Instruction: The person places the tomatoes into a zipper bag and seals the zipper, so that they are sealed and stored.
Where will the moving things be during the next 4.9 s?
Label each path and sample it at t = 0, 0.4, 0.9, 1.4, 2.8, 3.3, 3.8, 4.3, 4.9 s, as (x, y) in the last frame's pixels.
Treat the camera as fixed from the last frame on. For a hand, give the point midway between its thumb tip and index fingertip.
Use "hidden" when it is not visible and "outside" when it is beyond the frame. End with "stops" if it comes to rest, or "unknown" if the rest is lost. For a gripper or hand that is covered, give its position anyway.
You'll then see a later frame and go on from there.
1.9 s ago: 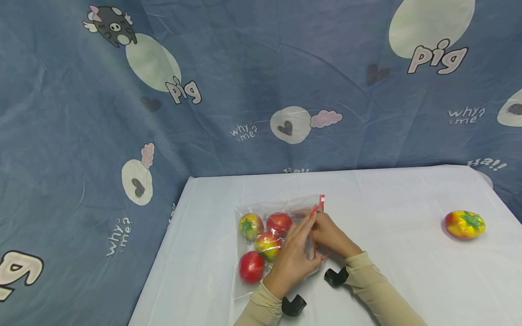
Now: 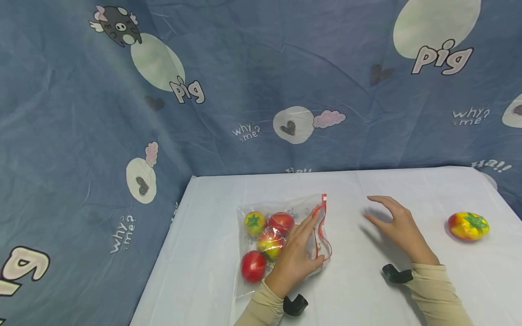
red and yellow tomato: (469, 226) (469, 226) (469, 226) (469, 226) (453, 222) (447, 219) (444, 220) (424, 221) (399, 221)
right hand: (358, 207) (375, 206) (403, 205) (431, 205) (441, 209) (438, 209) (434, 210) (413, 214) (391, 215)

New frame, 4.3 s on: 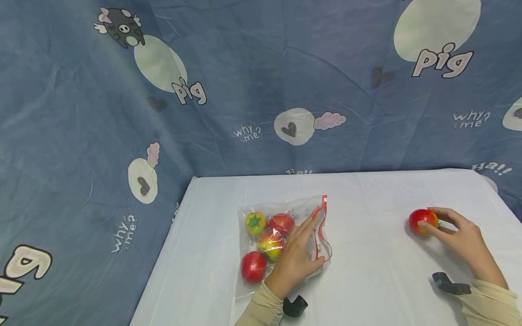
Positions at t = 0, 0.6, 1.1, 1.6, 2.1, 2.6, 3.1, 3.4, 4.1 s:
red and yellow tomato: (424, 223) (400, 222) (387, 223) (372, 227) (354, 229) (335, 235) (325, 235) (319, 235) (310, 237)
right hand: (413, 216) (392, 217) (378, 219) (362, 222) (346, 226) (327, 232) (314, 232) (308, 231) (307, 233)

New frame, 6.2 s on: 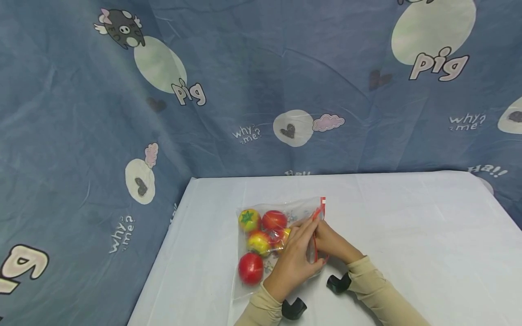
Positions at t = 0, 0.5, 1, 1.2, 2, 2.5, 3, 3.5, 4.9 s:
left hand: (314, 238) (313, 237) (316, 236) (317, 235) (298, 219) (301, 204) (311, 199) (316, 199) (304, 193)

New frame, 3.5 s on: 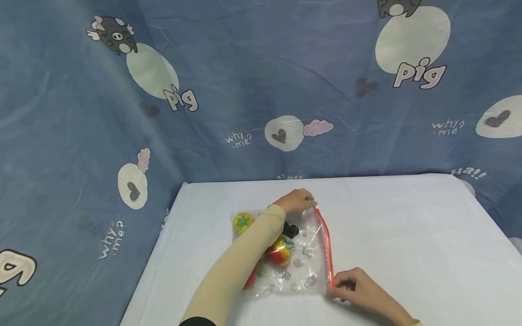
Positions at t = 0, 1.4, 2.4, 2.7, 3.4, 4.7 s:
clear zipper bag of tomatoes with red seal: (282, 252) (278, 252) (289, 250) (295, 252) (301, 251) (301, 251)
red and yellow tomato: (280, 252) (280, 251) (295, 248) (300, 245) (306, 243) (316, 255)
left hand: (307, 202) (295, 196) (254, 192) (249, 198) stops
right hand: (322, 291) (323, 281) (337, 220) (338, 206) (342, 198) (314, 184)

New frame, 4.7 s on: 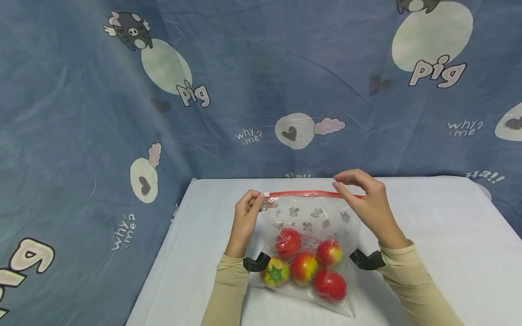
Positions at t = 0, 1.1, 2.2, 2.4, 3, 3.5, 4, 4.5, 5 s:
right hand: (326, 183) (265, 194) (258, 198) (258, 198) (261, 200) (267, 198) (271, 198) (275, 198) (279, 198)

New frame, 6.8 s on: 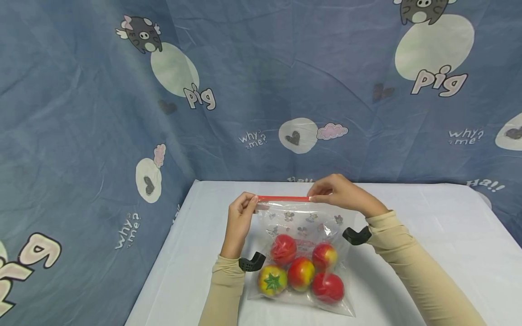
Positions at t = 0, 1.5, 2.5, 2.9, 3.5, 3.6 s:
right hand: (302, 200) (320, 199) (332, 199) (336, 199) (334, 202) (333, 203)

